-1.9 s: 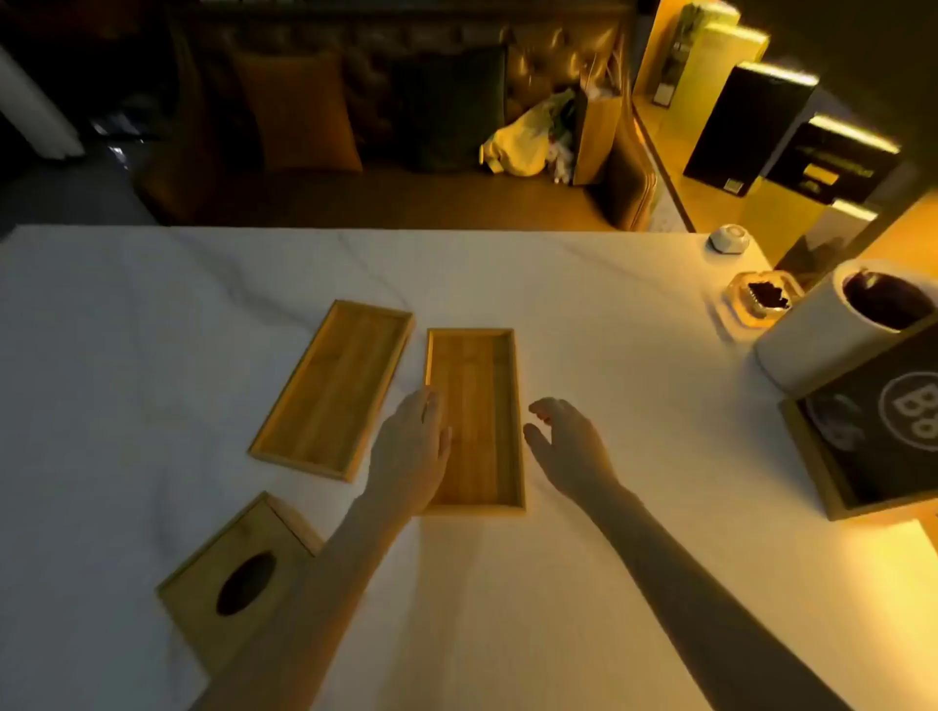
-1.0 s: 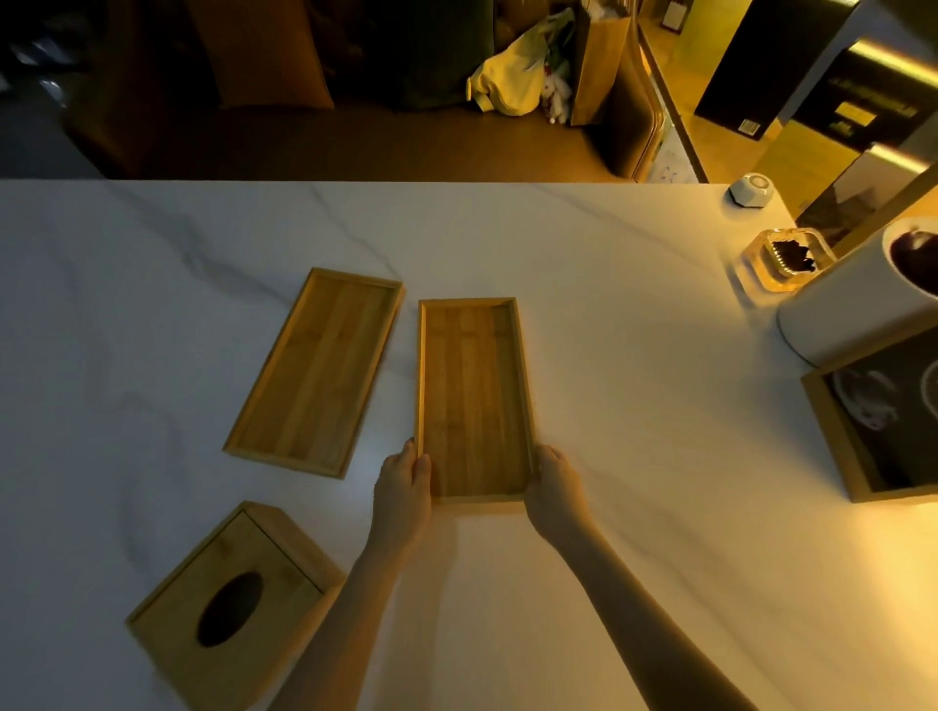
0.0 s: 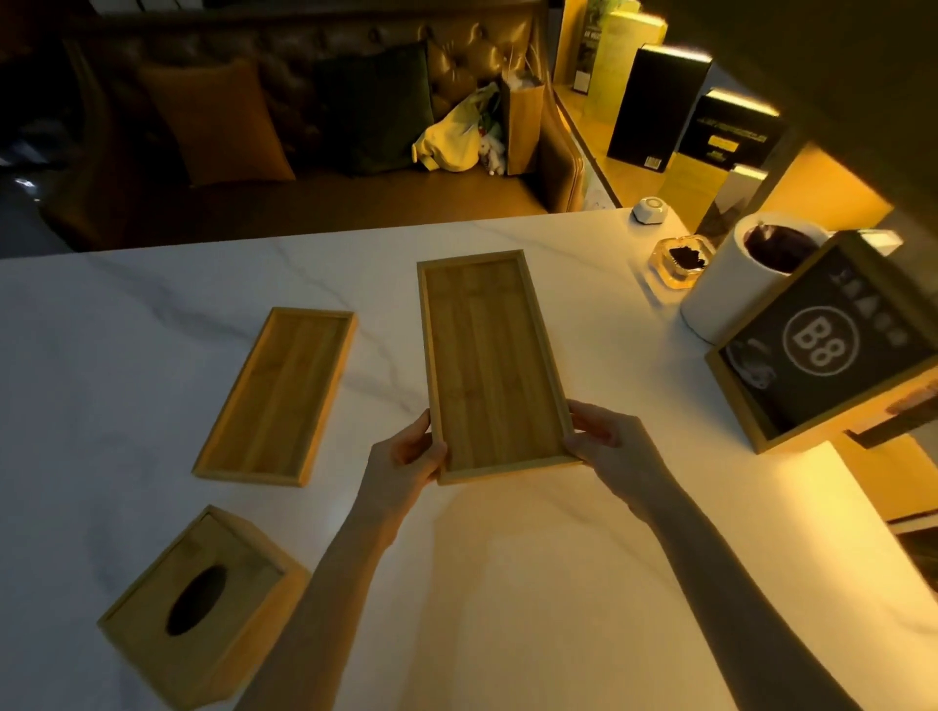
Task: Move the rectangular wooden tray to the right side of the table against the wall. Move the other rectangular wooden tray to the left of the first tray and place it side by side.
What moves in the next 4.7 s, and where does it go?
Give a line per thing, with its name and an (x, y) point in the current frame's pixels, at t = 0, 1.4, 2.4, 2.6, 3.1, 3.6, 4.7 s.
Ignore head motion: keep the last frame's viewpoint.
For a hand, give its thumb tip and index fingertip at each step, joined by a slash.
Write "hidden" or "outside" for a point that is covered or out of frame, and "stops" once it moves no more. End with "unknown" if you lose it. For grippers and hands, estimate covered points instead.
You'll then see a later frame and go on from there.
rectangular wooden tray: (491, 364) (660, 384) (659, 386) (664, 385) (665, 384) stops
left hand: (447, 441)/(446, 402) (643, 432)/(624, 413) (649, 433)/(637, 424) (659, 431)/(644, 421) (665, 434)/(647, 420) (674, 433)/(666, 442) (222, 423)/(210, 382)
right hand: (568, 433)/(558, 399) (743, 441)/(729, 417) (735, 484)/(734, 458) (711, 482)/(727, 444) (713, 494)/(733, 462) (714, 464)/(724, 436) (333, 408)/(353, 369)

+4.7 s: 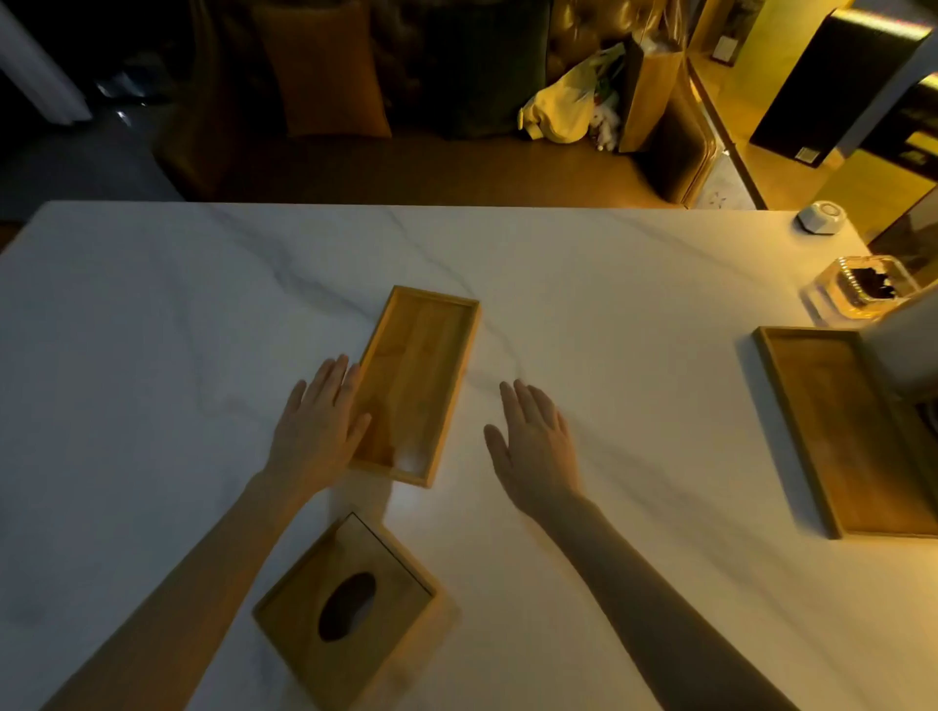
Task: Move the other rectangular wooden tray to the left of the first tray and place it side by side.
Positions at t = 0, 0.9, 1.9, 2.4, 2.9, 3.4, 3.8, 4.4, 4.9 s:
rectangular wooden tray: (412, 383) (418, 378) (687, 390) (721, 417) (720, 420) (718, 422) (730, 426) (742, 427) (744, 428)
left hand: (365, 414)/(353, 367) (347, 423)/(351, 404) (661, 451)/(654, 427) (702, 472)/(697, 450) (689, 484)/(671, 457) (690, 490)/(668, 463) (697, 507)/(676, 477) (710, 515)/(690, 486) (713, 512)/(690, 483)
right hand: (490, 419)/(508, 375) (434, 453)/(438, 405) (781, 487)/(774, 436) (813, 508)/(801, 462) (816, 503)/(807, 468) (805, 522)/(795, 493) (814, 566)/(800, 534) (829, 568)/(827, 528) (810, 577)/(820, 529)

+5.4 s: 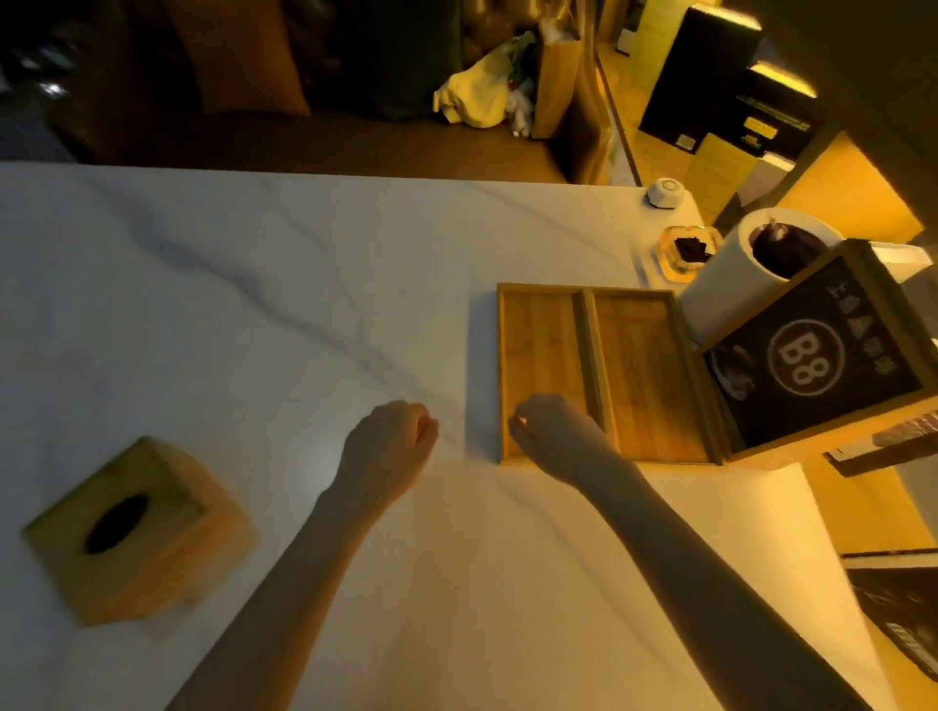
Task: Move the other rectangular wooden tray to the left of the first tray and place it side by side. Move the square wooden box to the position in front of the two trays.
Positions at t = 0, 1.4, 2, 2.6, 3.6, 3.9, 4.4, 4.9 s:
square wooden tissue box: (129, 528) (260, 470) (486, 412) (686, 509) (690, 540) (684, 537) (696, 526) (739, 516)
left hand: (433, 411)/(419, 437) (78, 484)/(87, 468) (393, 422)/(392, 397) (681, 491)/(661, 480) (698, 529)/(682, 530) (696, 516)/(684, 527) (713, 501)/(717, 536) (760, 488)/(758, 509)
right hand: (517, 412)/(522, 419) (208, 492)/(228, 490) (536, 448)/(530, 431) (827, 573)/(820, 562) (871, 613)/(833, 570) (809, 606)/(815, 584) (821, 595)/(827, 574) (869, 578)/(872, 560)

